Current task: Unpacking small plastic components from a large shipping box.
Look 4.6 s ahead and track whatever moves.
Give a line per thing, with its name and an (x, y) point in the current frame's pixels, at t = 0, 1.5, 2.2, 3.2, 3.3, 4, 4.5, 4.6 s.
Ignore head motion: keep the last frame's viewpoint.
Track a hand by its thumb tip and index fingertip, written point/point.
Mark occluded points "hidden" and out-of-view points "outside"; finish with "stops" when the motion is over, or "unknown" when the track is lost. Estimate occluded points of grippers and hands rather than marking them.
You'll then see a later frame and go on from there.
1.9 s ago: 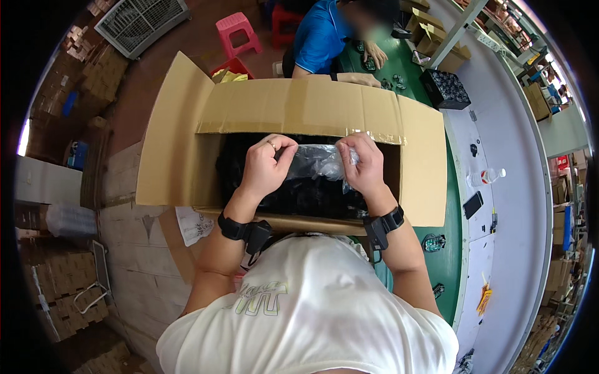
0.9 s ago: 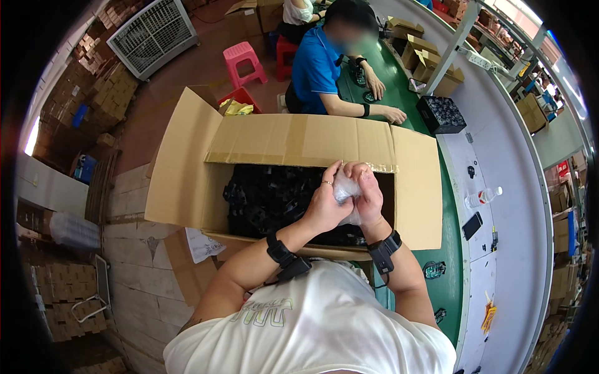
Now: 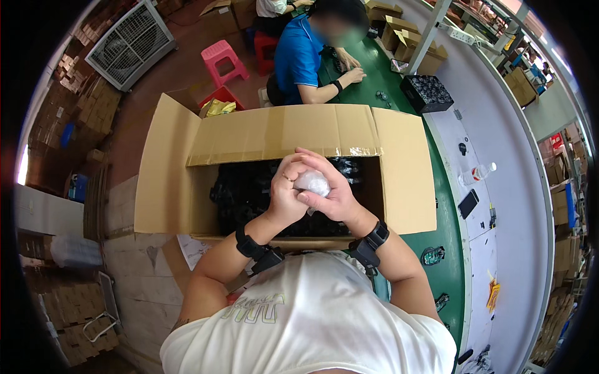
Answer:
crumpled clear plastic bag: (313, 184) (334, 183) (293, 195) (307, 200) (304, 199) (313, 197) (310, 200) (308, 200)
left hand: (318, 184)/(313, 166) (341, 203)/(343, 198) (284, 184)/(286, 182) (397, 127)/(397, 106) (409, 149)/(405, 135) (286, 212)/(285, 182) (287, 203)/(288, 176) (288, 200)/(288, 176)
right hand: (303, 196)/(302, 161) (329, 181)/(325, 178) (301, 196)/(309, 191) (300, 207)/(302, 203) (300, 208)/(301, 203) (300, 191)/(304, 191) (294, 189)/(297, 190) (292, 194)/(294, 191)

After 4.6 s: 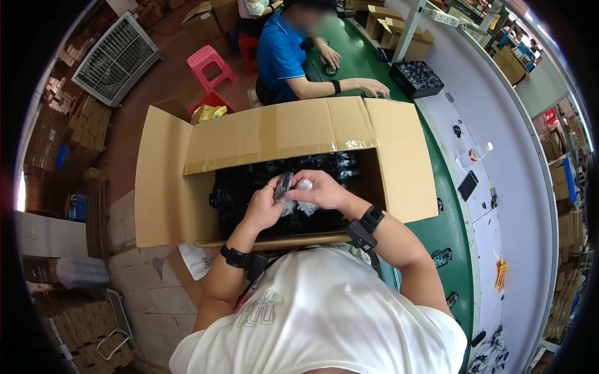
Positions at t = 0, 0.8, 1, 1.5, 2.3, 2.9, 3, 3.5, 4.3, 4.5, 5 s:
crumpled clear plastic bag: (306, 196) (313, 181) (318, 179) (320, 174) (311, 190) (316, 177) (317, 177) (313, 184) (320, 177) (317, 184) (358, 149)
clear bag for black plastic component: (284, 189) (291, 195) (292, 196) (292, 199) (292, 203) (291, 185) (291, 190) (300, 205) (303, 190) (305, 191) (350, 162)
left hand: (287, 198)/(284, 175) (282, 188)/(282, 187) (278, 186)/(277, 183) (276, 184)/(273, 193) (281, 194)/(280, 193) (274, 189)/(270, 188) (275, 188)/(271, 189) (298, 183)/(298, 186) (291, 158)/(295, 156) (297, 173)/(309, 171) (321, 165)/(332, 183)
right hand: (290, 192)/(292, 189) (305, 186)/(306, 182) (314, 183)/(314, 180) (315, 178)/(313, 171) (303, 193)/(304, 190) (307, 176)/(308, 174) (307, 176)/(308, 174) (297, 195)/(301, 181) (314, 182)/(313, 177) (312, 183)/(310, 178) (354, 156)/(345, 154)

